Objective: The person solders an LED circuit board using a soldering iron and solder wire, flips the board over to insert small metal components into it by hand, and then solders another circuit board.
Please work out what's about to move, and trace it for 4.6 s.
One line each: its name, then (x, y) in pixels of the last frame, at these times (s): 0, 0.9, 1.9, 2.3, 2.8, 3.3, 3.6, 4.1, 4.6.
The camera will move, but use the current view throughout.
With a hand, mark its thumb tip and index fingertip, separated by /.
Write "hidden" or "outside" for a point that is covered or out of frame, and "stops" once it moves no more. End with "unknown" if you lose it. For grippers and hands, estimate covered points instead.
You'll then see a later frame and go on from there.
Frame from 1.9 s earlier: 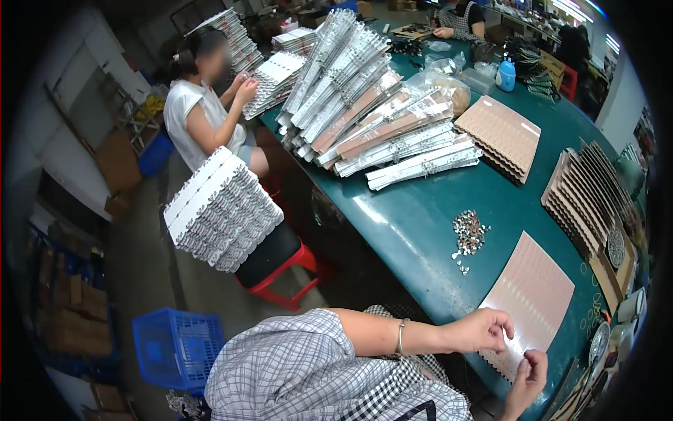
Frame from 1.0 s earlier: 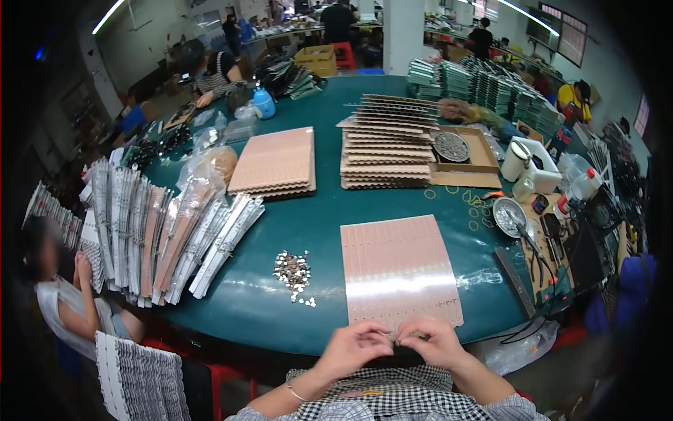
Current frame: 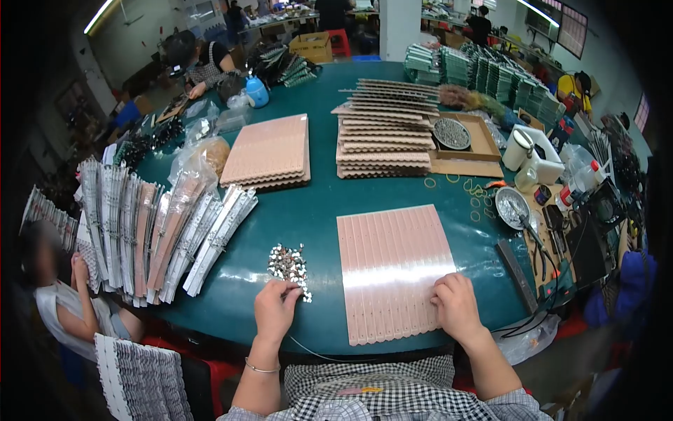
thin silver solder wire: (310, 352) (313, 348) (342, 339) (358, 344) (335, 343) (315, 342) (315, 341) (326, 341) (361, 345)
left hand: (302, 295)/(295, 289) (307, 298)/(302, 294) (337, 309)/(338, 304) (355, 317)/(356, 314) (375, 325)/(381, 324) (307, 294)/(305, 285) (305, 293)/(303, 288) (317, 302)/(317, 294) (361, 324)/(362, 312)
right hand: (435, 301)/(438, 298) (436, 298)/(439, 294) (439, 297)/(440, 293) (437, 299)/(438, 294) (386, 329)/(390, 324) (429, 301)/(431, 298) (433, 299)/(434, 296) (431, 299)/(431, 296) (404, 318)/(406, 310)

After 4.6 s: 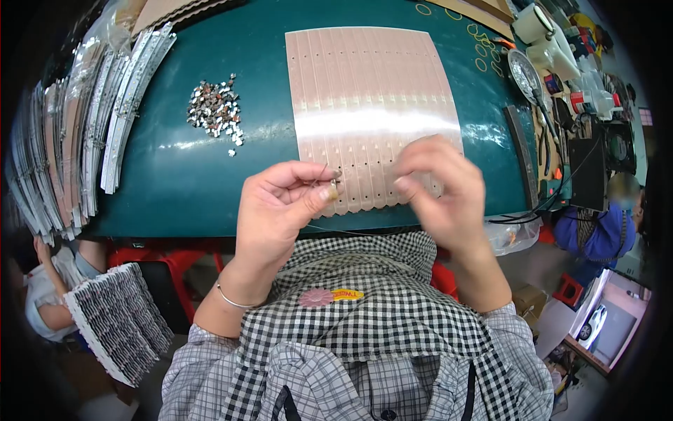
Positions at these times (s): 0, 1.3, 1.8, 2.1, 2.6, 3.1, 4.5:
thin silver solder wire: (328, 230) (257, 230) (319, 238) (294, 233) (263, 227) (265, 227) (262, 219)
left hand: (326, 193)/(328, 171) (236, 159)/(231, 148) (316, 185)/(328, 187) (338, 199)/(339, 184) (247, 153)/(242, 144) (250, 145)/(247, 138) (239, 138)/(232, 129)
right hand: (396, 183)/(402, 171) (412, 159)/(416, 155) (363, 197)/(366, 182) (361, 199)/(364, 192) (410, 161)/(412, 155) (406, 159)/(407, 153) (400, 161)/(402, 157)

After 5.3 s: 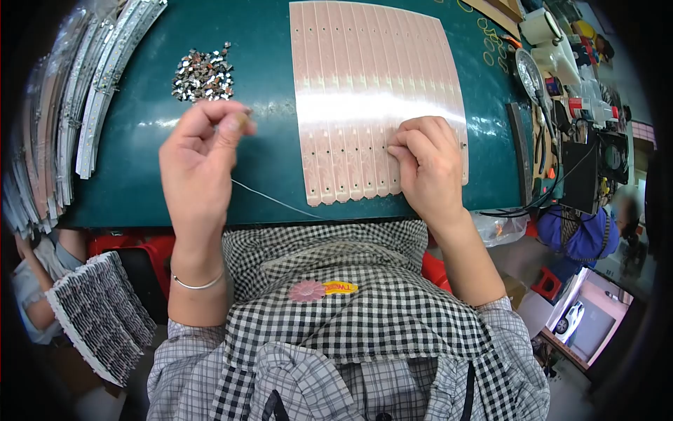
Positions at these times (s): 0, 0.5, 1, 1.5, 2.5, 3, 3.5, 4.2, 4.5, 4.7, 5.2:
thin silver solder wire: (273, 200) (327, 227) (279, 217) (247, 211) (299, 220) (280, 214) (258, 207) (254, 207) (251, 201) (300, 221) (289, 200)
left hand: (239, 114)/(242, 114) (330, 170)/(340, 154) (348, 177)/(360, 175) (219, 124)/(213, 106) (272, 151)/(286, 147) (262, 132)/(262, 123) (233, 103)/(226, 91) (225, 108)/(220, 103) (219, 108)/(223, 113) (292, 146)/(301, 151) (288, 121)/(281, 113)
right hand: (396, 151)/(401, 145) (353, 195)/(365, 179) (362, 188)/(371, 184) (398, 149)/(400, 146) (384, 151)/(386, 132) (369, 158)/(375, 151) (378, 149)/(380, 144) (371, 151)/(374, 146) (373, 154)/(377, 143) (333, 173)/(340, 164) (364, 156)/(369, 145)

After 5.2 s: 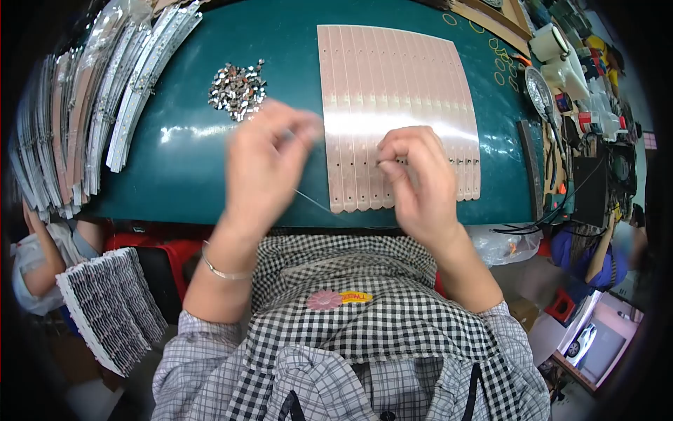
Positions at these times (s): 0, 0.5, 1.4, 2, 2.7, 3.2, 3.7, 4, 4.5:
thin silver solder wire: (316, 203) (289, 204) (280, 200) (277, 205) (275, 212) (273, 209) (275, 210) (289, 216) hidden
left hand: (318, 133)/(312, 126) (273, 107)/(268, 100) (270, 125)/(271, 111) (323, 175)/(329, 173) (253, 120)/(247, 114) (249, 117)/(247, 106) (254, 124)/(253, 111) (282, 157)/(283, 148) (330, 183)/(335, 180)
right hand: (384, 167)/(388, 157) (384, 161)/(385, 157) (380, 161)/(379, 157) (353, 185)/(352, 173) (371, 162)/(371, 158) (369, 162)/(368, 157) (364, 166)/(363, 161) (378, 159)/(381, 149) (346, 191)/(349, 186)

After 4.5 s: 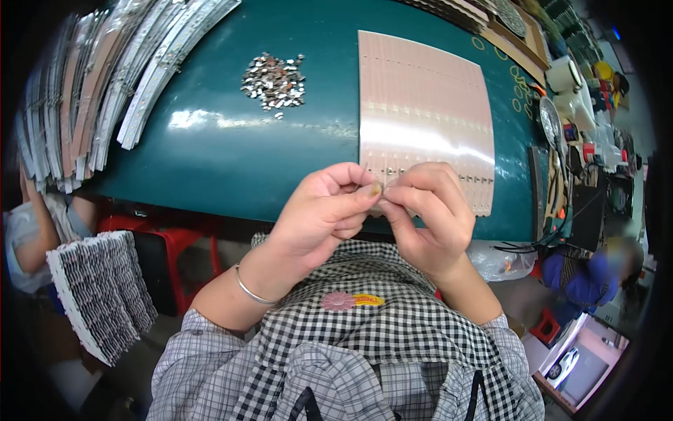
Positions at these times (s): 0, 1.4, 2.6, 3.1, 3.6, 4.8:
thin silver solder wire: hidden (300, 211) (329, 218) (325, 217) (322, 217) (333, 222)
left hand: (371, 188)/(375, 186) (278, 115)/(277, 107) (325, 151)/(330, 146) (325, 156)/(331, 151) (324, 158)/(328, 152) (329, 176)/(331, 165)
right hand: (386, 198)/(394, 193) (381, 170)/(382, 165) (376, 170)/(377, 166) (373, 170)/(375, 164) (374, 170)/(375, 163) (424, 158)/(427, 145)

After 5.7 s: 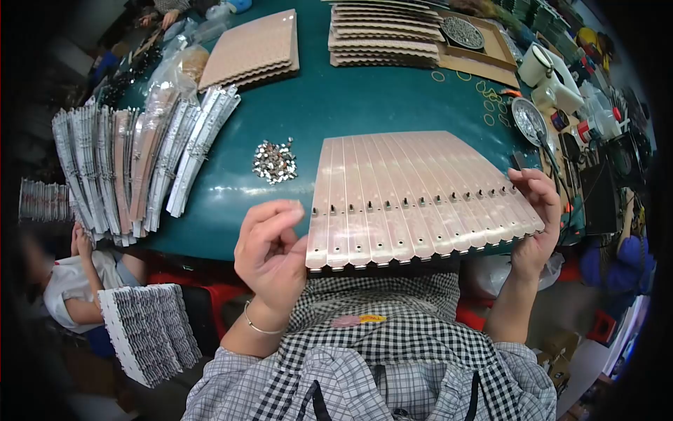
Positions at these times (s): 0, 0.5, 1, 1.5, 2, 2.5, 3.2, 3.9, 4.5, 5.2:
pink LED circuit board panel: (410, 195) (409, 186) (422, 187) (421, 185) (423, 181) (409, 176) (411, 177) (419, 181) (421, 183) (415, 188)
left hand: (314, 230)/(299, 215) (312, 196)/(309, 186) (306, 202)/(297, 190) (303, 193)/(290, 183) (300, 191)/(288, 178) (297, 186)/(299, 177) (340, 196)/(350, 156) (374, 215)/(383, 181) (375, 224)/(383, 181) (363, 218)/(368, 170)
right hand: (515, 218)/(531, 181) (526, 209)/(526, 167) (514, 194)/(520, 173) (516, 191)/(517, 172) (512, 193)/(521, 156) (509, 190)/(506, 169) (519, 192)/(499, 149) (511, 198)/(491, 170) (503, 202)/(492, 175) (497, 197)/(492, 146)

